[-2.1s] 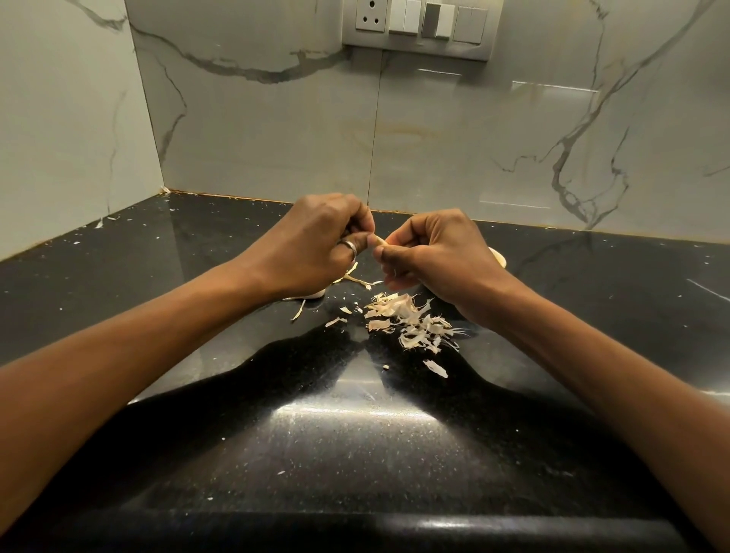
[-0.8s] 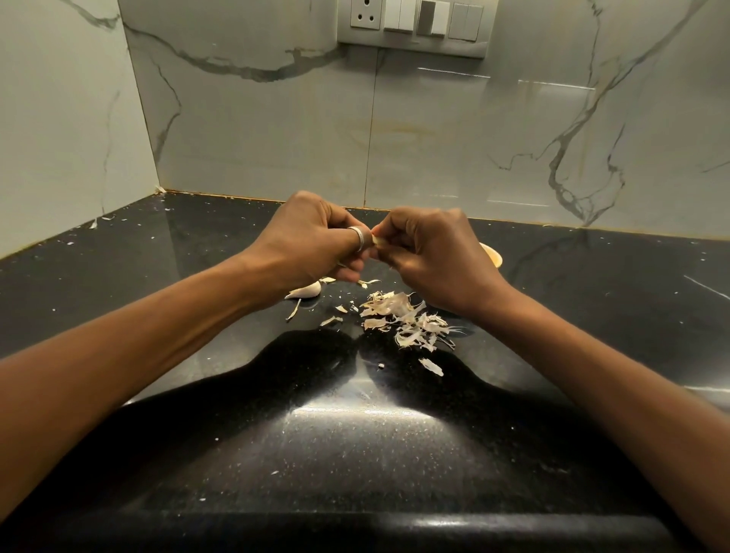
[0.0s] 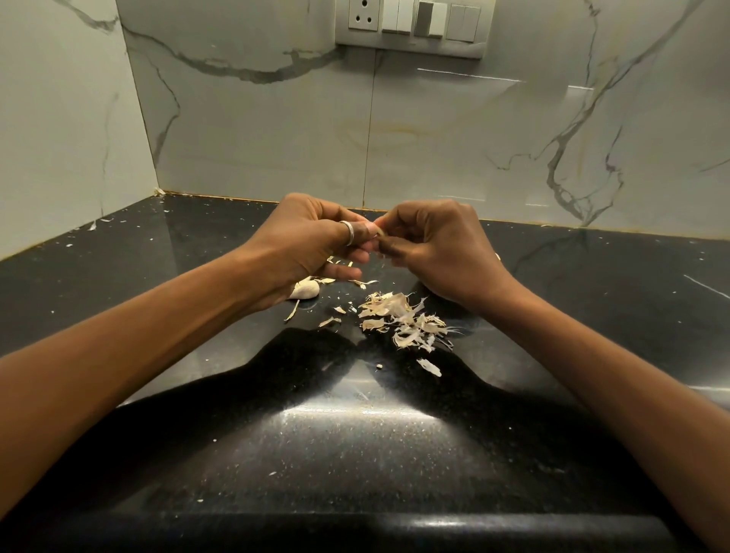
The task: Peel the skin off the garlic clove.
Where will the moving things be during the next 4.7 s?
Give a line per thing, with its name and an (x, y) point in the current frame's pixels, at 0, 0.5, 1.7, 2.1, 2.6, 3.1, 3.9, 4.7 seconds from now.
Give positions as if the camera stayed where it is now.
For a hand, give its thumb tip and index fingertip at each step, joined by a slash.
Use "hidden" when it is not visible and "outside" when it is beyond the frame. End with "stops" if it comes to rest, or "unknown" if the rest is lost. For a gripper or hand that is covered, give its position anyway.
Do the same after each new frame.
small garlic clove: (375, 231) (374, 232) (417, 182) (405, 202) (388, 220) (379, 224) (382, 220) (383, 226)
left hand: (374, 231)/(372, 235) (364, 223)/(365, 240) (353, 236)/(351, 255) (370, 244)/(371, 249) (381, 230)/(381, 226) (371, 228)/(365, 233) (369, 225)/(376, 236) (377, 226)/(374, 234)
right hand: (374, 243)/(374, 234) (372, 247)/(369, 234) (417, 181)/(413, 179) (410, 187)/(407, 190) (395, 202)/(392, 211) (388, 211)/(384, 215) (394, 205)/(385, 204) (386, 216)/(380, 212)

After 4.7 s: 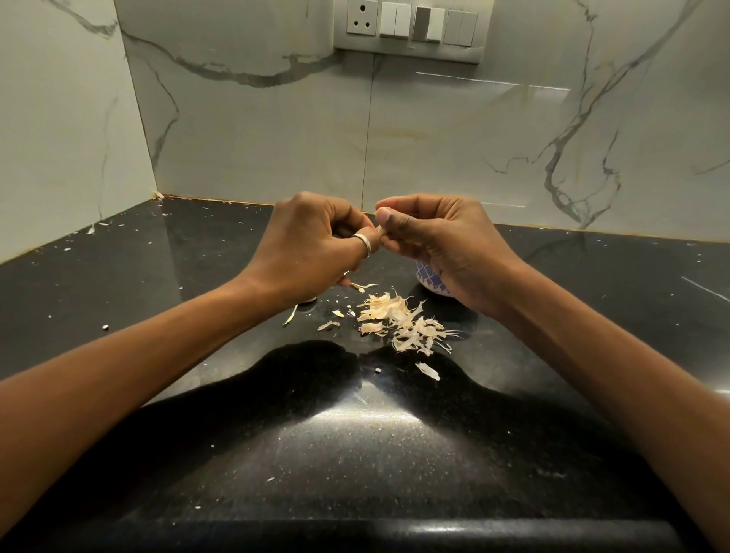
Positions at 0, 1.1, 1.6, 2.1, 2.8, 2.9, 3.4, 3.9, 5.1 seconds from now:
left hand: (376, 229)/(372, 237) (366, 234)/(363, 244) (389, 243)/(384, 241) (382, 243)/(377, 253) (379, 252)/(380, 254) (380, 251)/(383, 252) (379, 248)/(373, 250) (380, 243)/(377, 244) (366, 231)/(358, 235)
right hand: (384, 219)/(378, 215) (392, 211)/(379, 212) (393, 212)/(385, 216) (389, 220)/(375, 221) (385, 220)/(372, 225) (384, 221)/(374, 228) (380, 227)/(373, 230) (386, 220)/(382, 224) (400, 212)/(386, 215)

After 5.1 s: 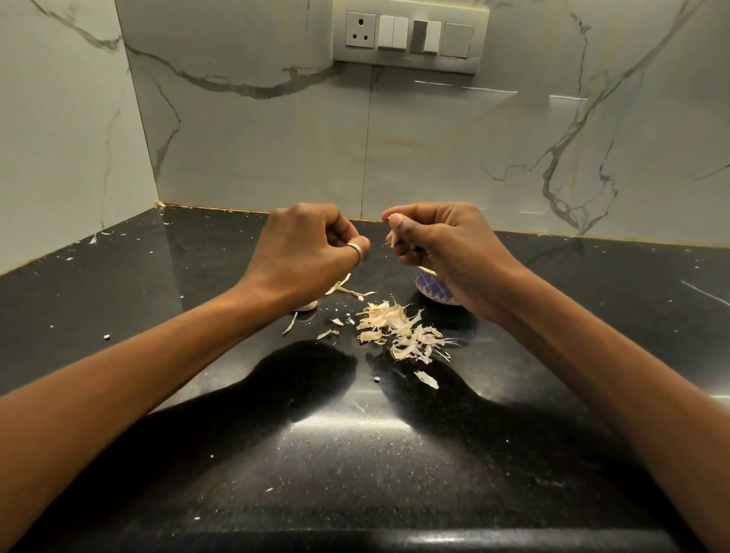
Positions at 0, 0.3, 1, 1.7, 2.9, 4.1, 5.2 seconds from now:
small garlic clove: (391, 238) (386, 240) (383, 233) (386, 227) (374, 238) (380, 225) (375, 230)
left hand: (365, 240)/(357, 245) (386, 247)/(385, 235) (378, 237)/(378, 233) (382, 243)/(379, 239) (368, 238)/(366, 239) (354, 240)/(353, 251) (370, 234)/(367, 229)
right hand: (398, 222)/(385, 224) (386, 237)/(381, 236) (380, 242)/(378, 239) (388, 241)/(378, 227) (376, 242)/(376, 243) (382, 235)/(382, 232) (381, 239)/(374, 234)

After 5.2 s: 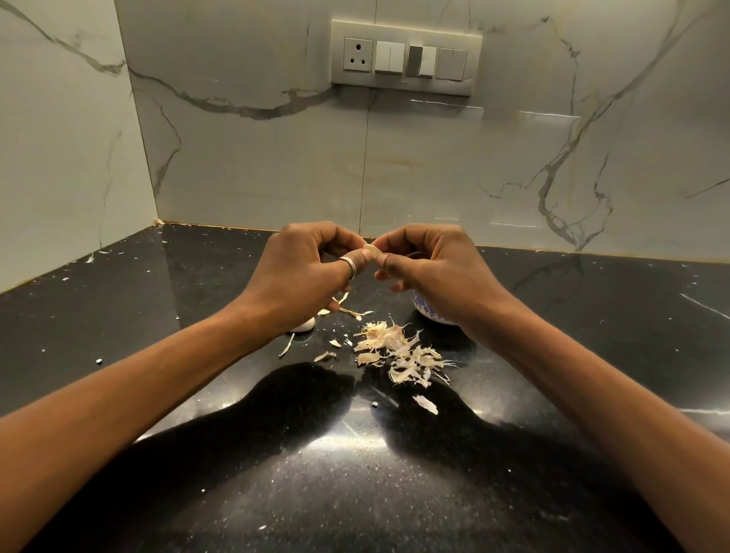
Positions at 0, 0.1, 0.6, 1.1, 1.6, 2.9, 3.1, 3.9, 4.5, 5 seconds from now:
small garlic clove: (372, 251) (372, 251) (372, 260) (369, 265) (370, 262) (370, 276) (371, 278) (371, 283) stops
left hand: (367, 254)/(364, 249) (368, 254)/(364, 248) (363, 256)/(366, 259) (359, 259)/(363, 269) (359, 258)/(361, 269) (361, 268)/(366, 277) (361, 268)/(364, 279) (357, 273)/(363, 285) (362, 272)/(366, 281) (364, 271)/(367, 280)
right hand: (378, 259)/(371, 255) (376, 258)/(371, 254) (373, 265)/(363, 257) (376, 274)/(363, 258) (373, 271)/(363, 259) (378, 280)/(373, 275) (377, 281)/(373, 276) stops

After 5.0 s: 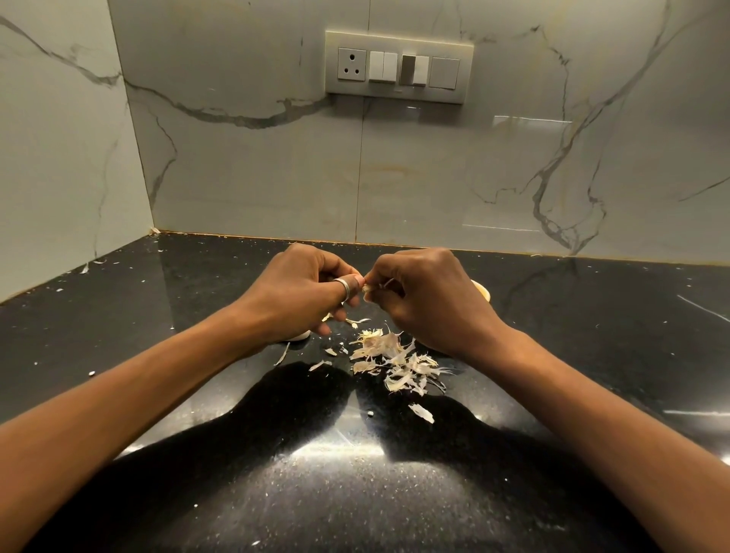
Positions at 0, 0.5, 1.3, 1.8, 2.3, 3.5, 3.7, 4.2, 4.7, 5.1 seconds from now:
small garlic clove: (366, 292) (365, 290) (365, 290) (366, 284) (365, 289) (373, 274) (370, 277) (367, 274) (366, 270) (366, 268)
left hand: (359, 279)/(361, 288) (358, 277)/(362, 286) (357, 277)/(362, 285) (357, 275)/(362, 286) (355, 279)/(361, 289) (367, 279)/(369, 276) (371, 276)/(367, 273) (364, 271)/(365, 267) (361, 265)/(360, 260) (356, 271)/(364, 272)
right hand: (371, 292)/(370, 288) (371, 290)/(369, 287) (370, 291)/(368, 287) (369, 288)/(369, 284) (369, 292)/(369, 288) (370, 285)/(371, 274) (363, 288)/(371, 278) (361, 285)/(370, 276) (362, 276)/(365, 271) (363, 288)/(368, 271)

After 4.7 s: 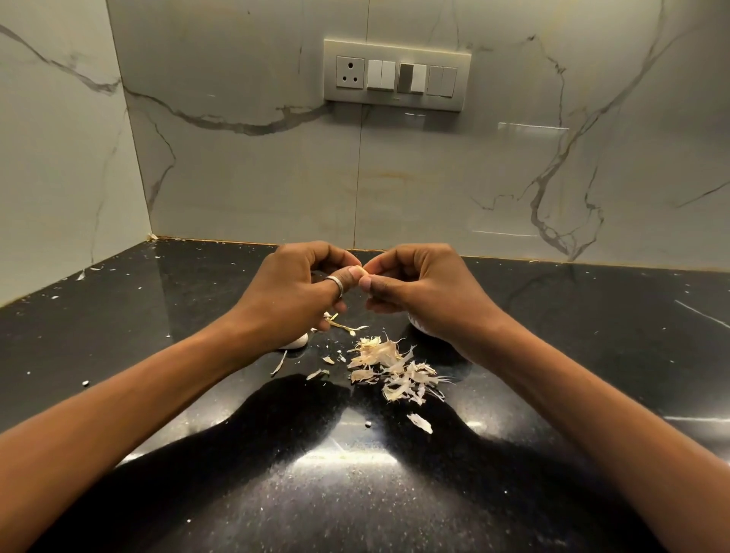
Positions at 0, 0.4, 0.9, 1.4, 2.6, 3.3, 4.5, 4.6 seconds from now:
small garlic clove: (364, 277) (364, 275) (362, 278) (361, 280) (363, 280) (363, 278) (377, 267) (377, 266)
left hand: (359, 272)/(358, 267) (354, 278)/(363, 280) (354, 282)/(359, 284) (351, 284)/(356, 287) (359, 280)/(357, 286) (350, 276)/(355, 284) (368, 286)/(370, 279) (371, 288)/(373, 283)
right hand: (360, 283)/(363, 278) (361, 296)/(366, 279) (362, 297)/(365, 285) (363, 297)/(365, 290) (363, 288)/(365, 279) (361, 283)/(361, 274) (377, 279)/(376, 264) (377, 277)/(374, 259)

